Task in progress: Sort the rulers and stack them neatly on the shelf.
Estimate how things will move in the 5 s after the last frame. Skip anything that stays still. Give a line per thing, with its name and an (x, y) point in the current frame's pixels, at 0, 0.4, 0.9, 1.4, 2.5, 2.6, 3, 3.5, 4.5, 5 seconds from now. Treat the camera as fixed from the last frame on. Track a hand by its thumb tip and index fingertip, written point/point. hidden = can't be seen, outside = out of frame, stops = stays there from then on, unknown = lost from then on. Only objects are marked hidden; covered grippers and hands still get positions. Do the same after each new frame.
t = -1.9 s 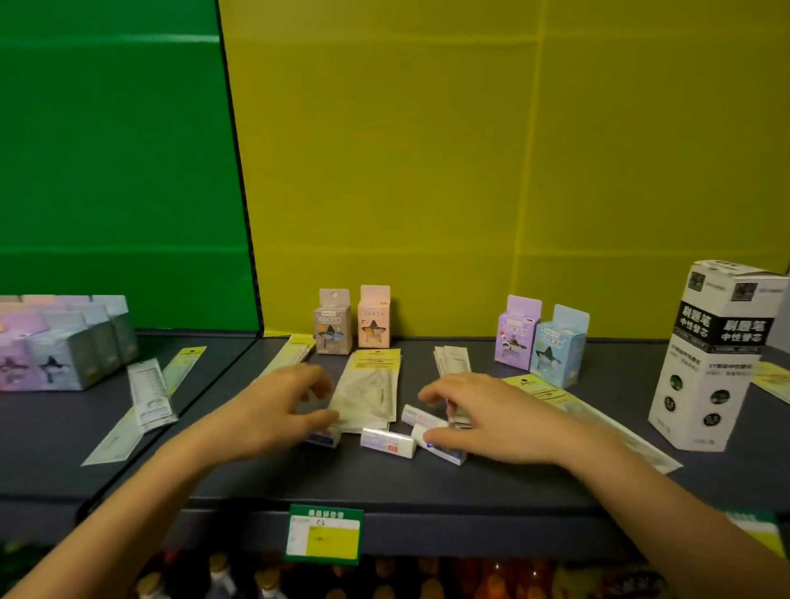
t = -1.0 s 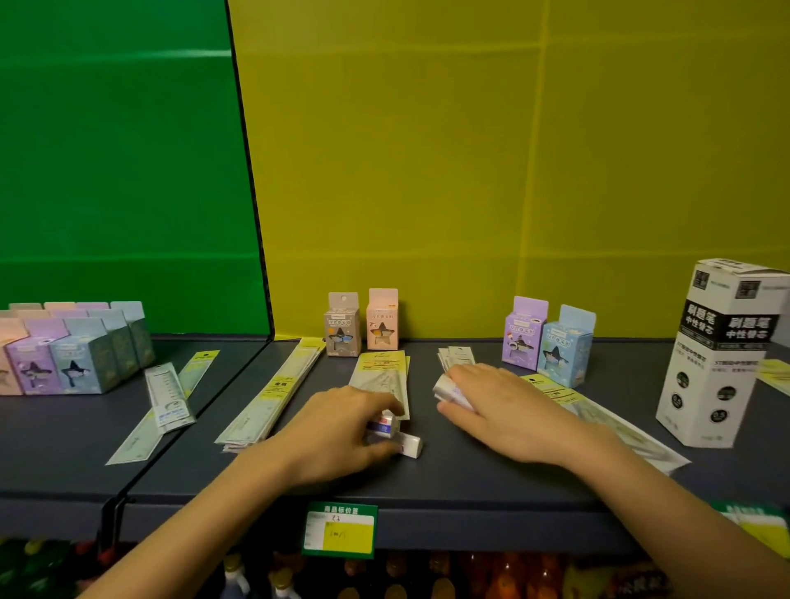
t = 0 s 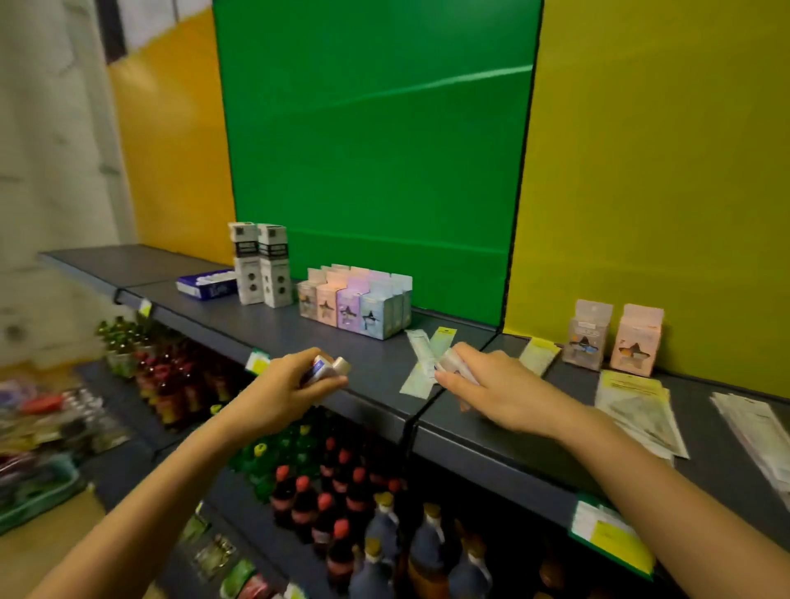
white eraser with blue label: (317, 369) (46, 351) (19, 309) (75, 249) (137, 244) (138, 245) (130, 240) (115, 233) (121, 248) (122, 249)
white eraser in paper sleeve: (337, 368) (114, 357) (79, 318) (135, 267) (198, 282) (199, 283) (193, 278) (182, 274) hidden hidden
pair of white erasers: (454, 364) (223, 338) (158, 296) (178, 259) (205, 275) (205, 277) (194, 265) (193, 274) (191, 280) (194, 281)
left hand: (346, 375)/(336, 378) (115, 354)/(98, 371) (77, 321)/(75, 326) (130, 269)/(132, 269) (196, 282)/(200, 279) (196, 281)/(201, 279) (193, 274)/(200, 276) (183, 260)/(197, 263) (186, 276)/(195, 279) (186, 277)/(195, 278)
right hand: (431, 369)/(462, 383) (220, 343)/(233, 348) (154, 301)/(168, 306) (179, 264)/(186, 267) (198, 275)/(209, 273) (200, 277)/(210, 275) (191, 269)/(195, 270) (189, 273)/(197, 274) (192, 279)/(195, 279) (193, 280)/(200, 282)

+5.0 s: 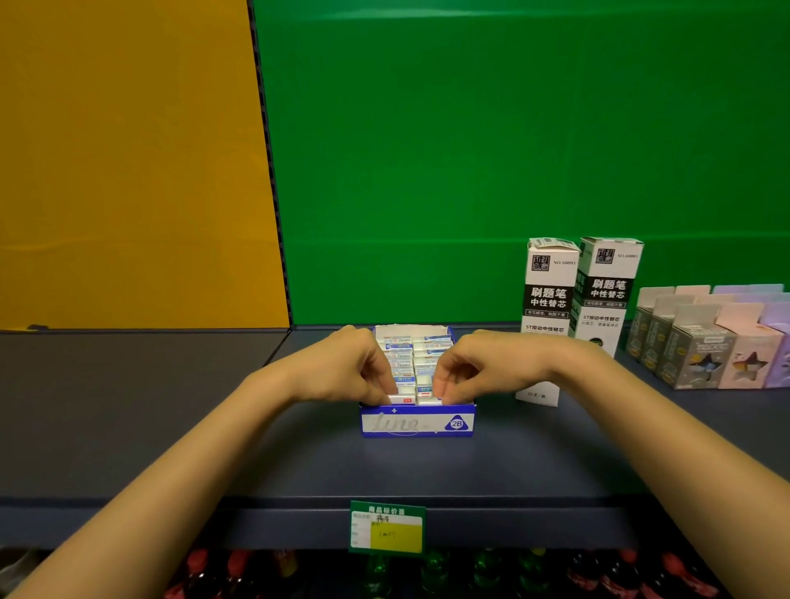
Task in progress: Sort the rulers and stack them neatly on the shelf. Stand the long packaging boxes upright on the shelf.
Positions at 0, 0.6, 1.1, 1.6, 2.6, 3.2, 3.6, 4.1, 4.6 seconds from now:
tall white and black pen refill box: (547, 319) (547, 319) (547, 319) (547, 319) (676, 314) outside outside outside outside
tall white and black pen refill box: (604, 305) (604, 305) (604, 305) (604, 305) (757, 326) outside outside outside outside
left hand: (389, 396)/(398, 389) (395, 397)/(398, 390) (396, 392)/(398, 389) (520, 355)/(494, 293) (704, 340)/(644, 265) outside outside outside outside
right hand: (439, 397)/(431, 395) (440, 400)/(433, 389) (434, 398)/(430, 390) (604, 330)/(607, 312) (759, 335)/outside outside unknown

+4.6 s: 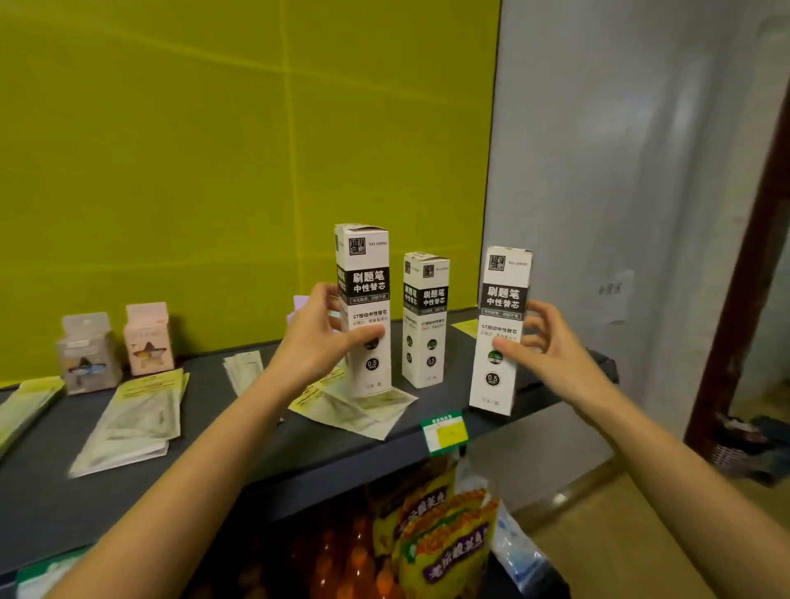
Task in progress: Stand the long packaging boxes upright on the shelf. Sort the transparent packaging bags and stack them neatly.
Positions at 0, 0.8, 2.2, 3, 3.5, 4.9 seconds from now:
tall white and black pen refill box: (365, 310) (386, 306) (381, 313) stops
tall white and black pen refill box: (500, 330) (455, 306) (455, 320) stops
clear set square bags with yellow tops: (349, 404) (349, 404) (349, 396) (343, 407) (223, 433) (120, 402)
clear set square bags with yellow tops: (468, 329) (468, 329) (489, 336) (503, 310) (502, 271) (187, 373)
left hand: (383, 322)/(352, 286) (400, 313)/(373, 293) (377, 389)/(291, 384) (356, 406)/(342, 405) (240, 442)/(192, 429) (108, 405)/(90, 378)
right hand: (496, 337)/(514, 299) (455, 314)/(460, 277) (494, 351)/(504, 338) (514, 318)/(516, 315) (524, 286)/(515, 272) (186, 376)/(184, 371)

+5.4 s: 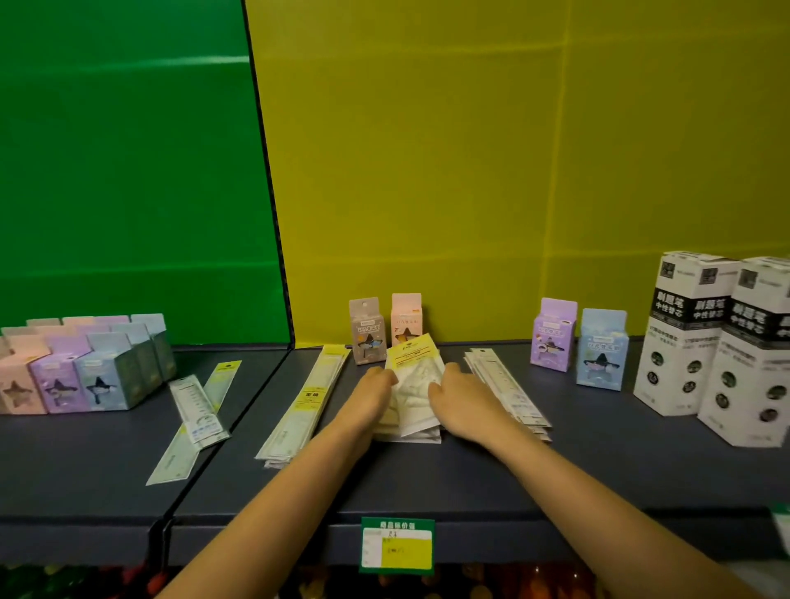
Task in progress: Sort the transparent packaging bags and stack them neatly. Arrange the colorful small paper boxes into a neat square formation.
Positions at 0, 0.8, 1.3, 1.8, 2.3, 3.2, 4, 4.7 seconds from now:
small brown box with star window: (368, 332) (368, 332) (368, 332) (368, 332) (365, 330) (94, 376) outside outside
small pink box with star window: (406, 319) (406, 319) (406, 319) (406, 319) (407, 323) (232, 340) outside outside
left hand: (395, 378)/(405, 382) (395, 371)/(399, 367) (402, 381)/(395, 365) (363, 328)/(341, 296) (373, 341)/(360, 308) (84, 382)/(52, 347) outside outside
right hand: (434, 380)/(444, 379) (424, 364)/(422, 365) (420, 372)/(421, 367) (426, 328)/(436, 305) (405, 329)/(412, 291) (228, 341)/(234, 302) outside outside

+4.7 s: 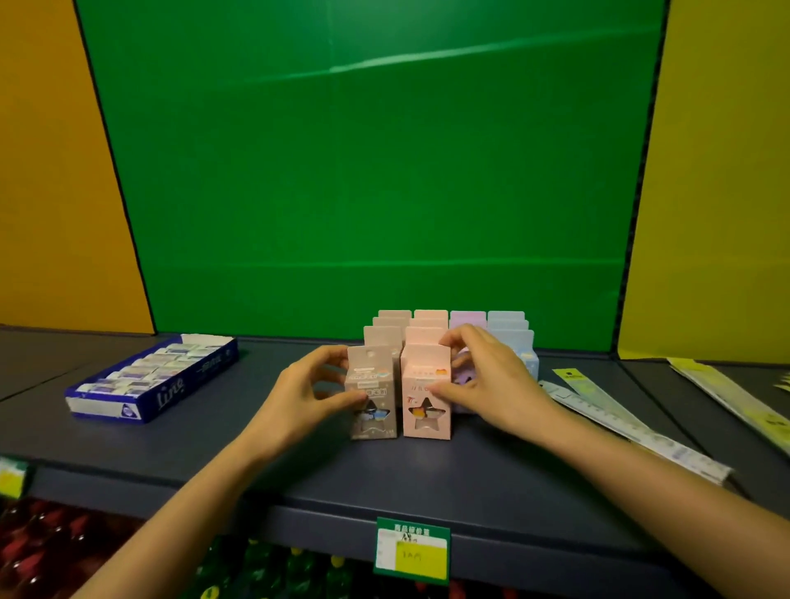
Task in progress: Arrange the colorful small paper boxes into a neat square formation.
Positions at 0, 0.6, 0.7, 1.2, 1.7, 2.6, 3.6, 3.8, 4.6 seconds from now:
short ruler in white packet: (636, 432) (636, 432) (636, 432) (636, 432) (629, 402) outside outside outside outside
long ruler in yellow-labelled sleeve: (609, 405) (609, 405) (609, 405) (609, 405) (609, 405) (632, 430) (748, 391) (774, 411) outside
left hand: (365, 389)/(358, 349) (361, 384)/(351, 339) (348, 378)/(339, 335) (523, 471)/(513, 465) (672, 456)/(627, 462) (664, 447)/(601, 435) (757, 399)/(741, 376) outside/(765, 398) outside
right hand: (427, 384)/(436, 343) (423, 374)/(437, 326) (443, 370)/(453, 331) (628, 420)/(649, 407) (654, 431)/(661, 426) outside outside outside outside

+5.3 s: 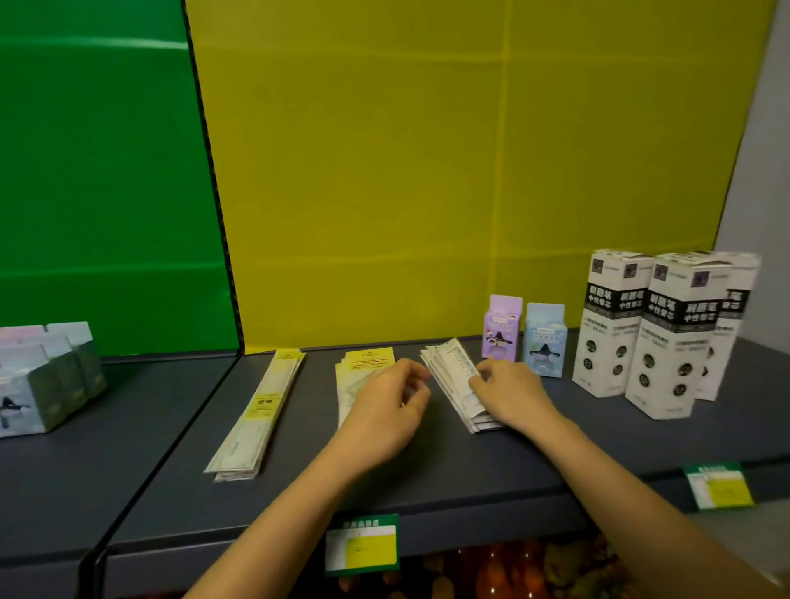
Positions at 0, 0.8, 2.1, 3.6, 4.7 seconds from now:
clear set square bags with yellow tops: (359, 380) (359, 380) (359, 380) (374, 392) (375, 382)
short ruler in white packet: (463, 377) (476, 372) (474, 385) (442, 377) (442, 377)
left hand: (427, 377)/(433, 364) (484, 387)/(447, 369) (461, 366)/(457, 364) (359, 369)/(346, 367) (255, 376)/(250, 379)
right hand: (471, 371)/(474, 377) (473, 374)/(454, 380) (486, 345)/(460, 362) (375, 348)/(379, 352) (274, 362)/(290, 360)

